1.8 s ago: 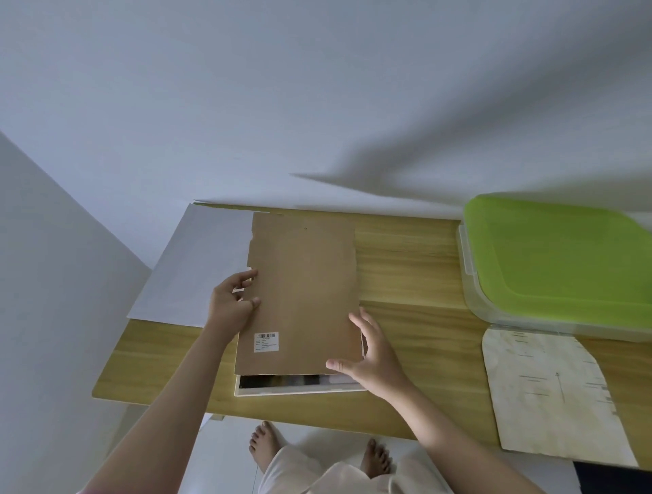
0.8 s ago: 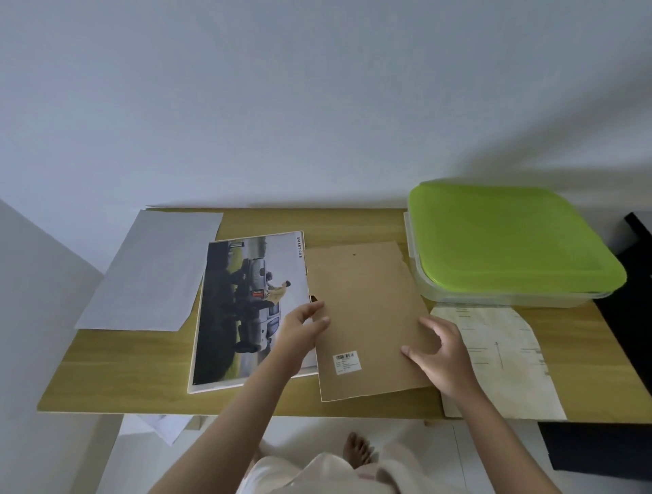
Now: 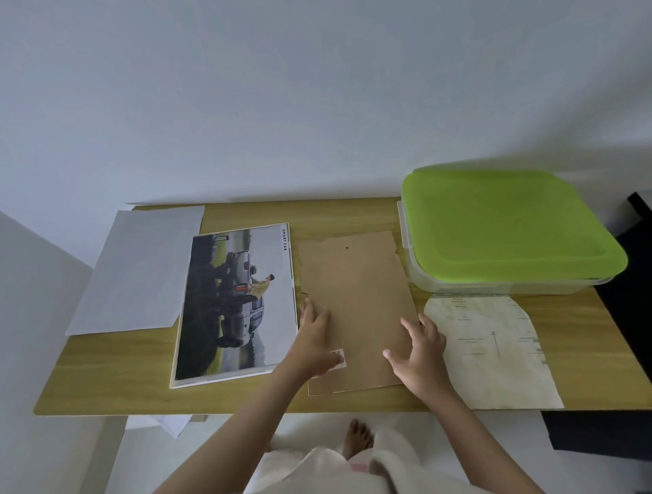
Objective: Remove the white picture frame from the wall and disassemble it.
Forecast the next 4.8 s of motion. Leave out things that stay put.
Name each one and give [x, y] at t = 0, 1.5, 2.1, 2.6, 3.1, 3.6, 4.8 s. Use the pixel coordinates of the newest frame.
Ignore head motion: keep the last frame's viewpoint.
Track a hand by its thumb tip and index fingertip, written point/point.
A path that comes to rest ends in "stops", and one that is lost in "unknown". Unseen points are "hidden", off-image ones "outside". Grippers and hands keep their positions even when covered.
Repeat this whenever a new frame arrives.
large brown backing board: [357, 309] [352, 285] stops
large car photo print: [236, 303] [214, 297] [208, 296] [193, 276] [288, 290] [548, 403] [535, 358]
left hand: [345, 353]/[325, 303] [195, 341]/[192, 290] [196, 343]/[192, 291] [184, 335]/[184, 296] [228, 316]/[243, 289] [425, 343]/[425, 320] [443, 328]/[433, 301]
right hand: [386, 350]/[403, 320] [248, 282]/[279, 243] [264, 290]/[276, 263] [264, 285]/[259, 271] [374, 280]/[386, 262] [634, 414]/outside [568, 385]/[606, 384]

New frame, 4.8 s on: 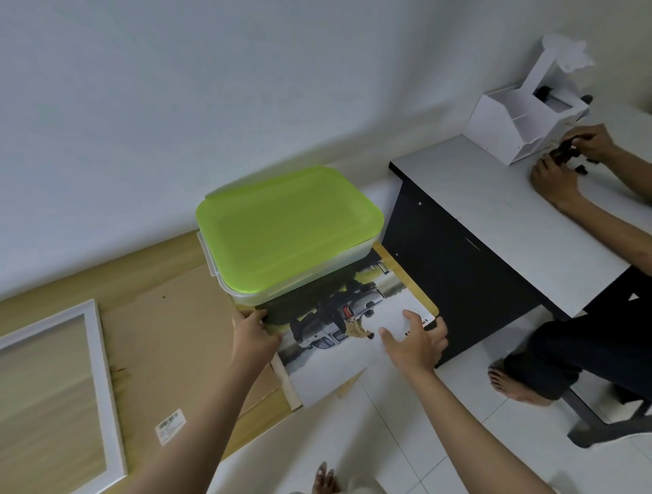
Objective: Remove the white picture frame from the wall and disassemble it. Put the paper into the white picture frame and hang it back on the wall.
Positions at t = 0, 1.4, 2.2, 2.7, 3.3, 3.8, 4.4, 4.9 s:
large car photo print: [341, 324] hidden hidden hidden [368, 311] stops
white Document Frame A4 paper: outside outside outside outside [72, 401] [85, 409] [90, 403] [29, 422]
left hand: [277, 333]/[265, 311] outside outside outside outside outside outside [52, 488]/[37, 477]
right hand: [381, 329]/[405, 314] outside outside outside [62, 351]/[68, 331] [75, 370]/[88, 342] [74, 367]/[89, 340] [172, 361]/[177, 337]

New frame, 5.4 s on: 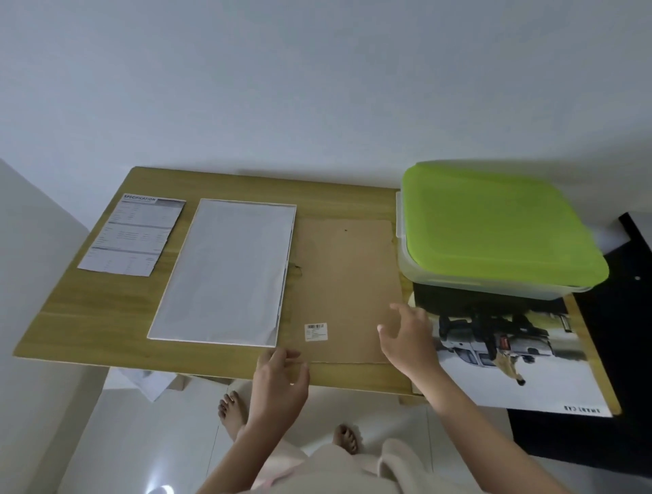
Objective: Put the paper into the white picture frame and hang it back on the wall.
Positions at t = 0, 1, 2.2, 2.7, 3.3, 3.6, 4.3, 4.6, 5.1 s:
large brown backing board: [344, 288] [292, 272] [236, 273] [240, 273] [243, 275] [244, 276] [244, 236] [238, 183] [211, 111]
large white picture frame: [230, 272] [230, 272] [230, 272] [230, 272] [220, 267] [221, 268] [209, 226] [192, 171] [123, 82]
left hand: [305, 365]/[302, 358] [231, 337]/[225, 316] [164, 320]/[163, 297] [166, 332]/[169, 304] [174, 322]/[186, 263] [176, 316]/[188, 255] [161, 269]/[165, 218] [139, 220]/[131, 167] [122, 186]/[104, 138]
right hand: [381, 324]/[391, 303] [330, 295]/[333, 282] [261, 297]/[271, 283] [251, 320]/[270, 287] [248, 292]/[277, 259] [253, 275]/[283, 254] [256, 226]/[279, 208] [251, 191]/[278, 175] [121, 110]/[161, 45]

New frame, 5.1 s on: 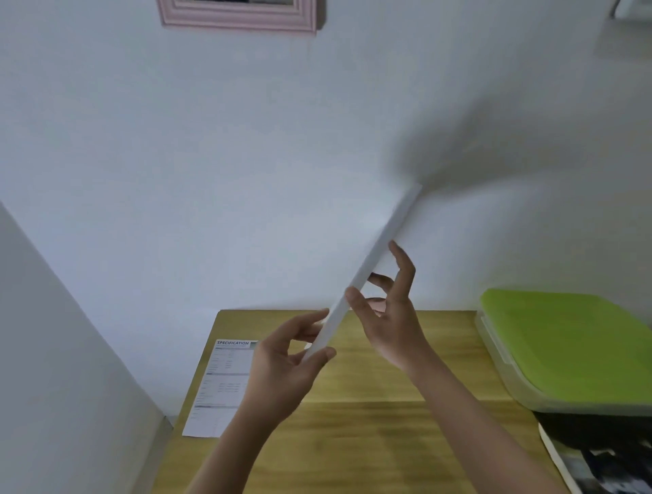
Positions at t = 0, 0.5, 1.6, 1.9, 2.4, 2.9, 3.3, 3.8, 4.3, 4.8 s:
white Document Frame A4 paper: hidden [368, 294] [381, 233] [431, 115] [470, 33] [457, 52] stops
large white picture frame: [364, 272] [373, 296] [380, 236] [430, 119] [470, 35] [457, 53] stops
left hand: [332, 353]/[328, 313] [367, 381]/[362, 333] [300, 255]/[315, 230] [338, 165]/[355, 119] [389, 89]/[409, 33] [382, 105]/[400, 61] [387, 107]/[405, 65] [391, 105]/[402, 58] [473, 61]/outside outside
right hand: [347, 290]/[384, 242] [392, 310]/[389, 281] [457, 224]/[462, 204] [524, 93]/[534, 63] outside [527, 25]/outside [533, 23]/outside [515, 57]/[538, 15] [610, 38]/outside outside

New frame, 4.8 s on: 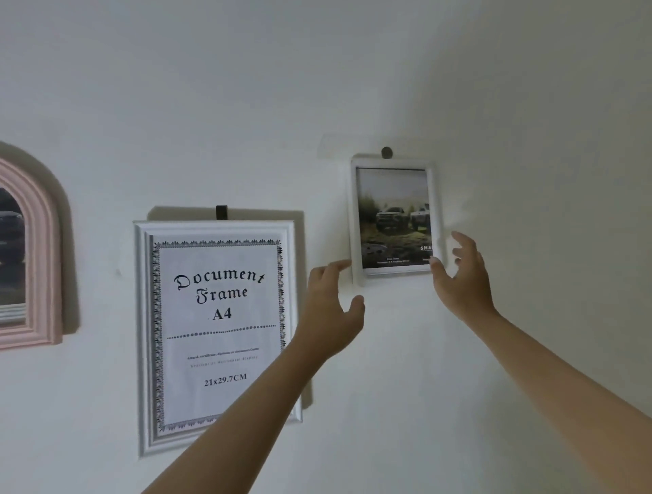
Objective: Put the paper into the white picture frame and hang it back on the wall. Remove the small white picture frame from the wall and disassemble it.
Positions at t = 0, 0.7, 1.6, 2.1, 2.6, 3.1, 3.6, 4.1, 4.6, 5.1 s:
small white picture frame: [395, 219] [397, 216] outside outside outside outside outside outside outside outside
small truck photo with specification table on back: [394, 219] [399, 215] outside hidden hidden hidden hidden hidden hidden hidden
left hand: [361, 295]/[353, 257] [369, 276]/[373, 241] outside outside outside outside unknown
right hand: [433, 259]/[451, 233] [425, 260]/[446, 224] outside outside outside outside outside outside outside outside

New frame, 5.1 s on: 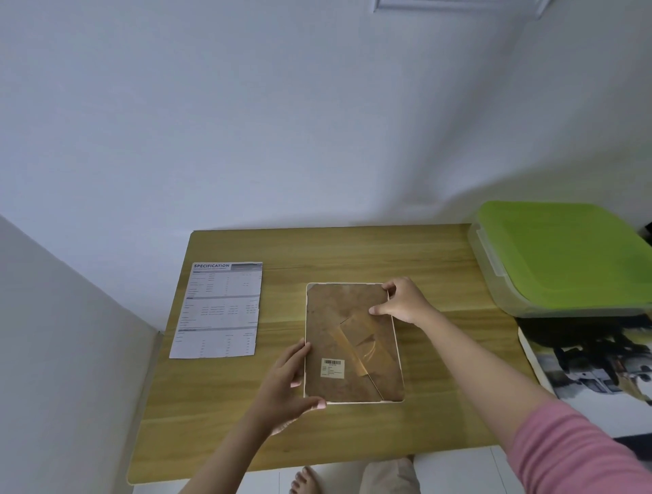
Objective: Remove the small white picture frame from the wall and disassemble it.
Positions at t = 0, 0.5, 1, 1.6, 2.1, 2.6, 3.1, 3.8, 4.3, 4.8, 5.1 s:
small white picture frame: [351, 343] [350, 343] [349, 347] [319, 336] stops
small taped brown backing board: [351, 342] [351, 338] [353, 337] [338, 336] [343, 312] [441, 337] [437, 339] [442, 335] stops
small truck photo with specification table on back: hidden hidden hidden hidden [349, 362] [349, 362] [349, 362] [349, 362] [323, 342] [319, 345] [363, 349]
left hand: [330, 408]/[310, 341] [329, 403]/[307, 335] [325, 403]/[321, 336] [317, 403]/[308, 342] [320, 378]/[308, 322] [433, 393]/[411, 352] [419, 386]/[404, 360] [324, 380]/[305, 354] [322, 382]/[304, 358] [320, 384]/[301, 359] [316, 364]/[314, 344]
right hand: [368, 313]/[381, 291] [379, 312]/[383, 284] [388, 314]/[388, 281] [385, 354]/[379, 338] [386, 328]/[385, 310] [474, 346]/[473, 329] [463, 350]/[463, 330] [339, 324]/[347, 289] [334, 328]/[341, 289] [345, 341]/[335, 321] [382, 341]/[373, 321]

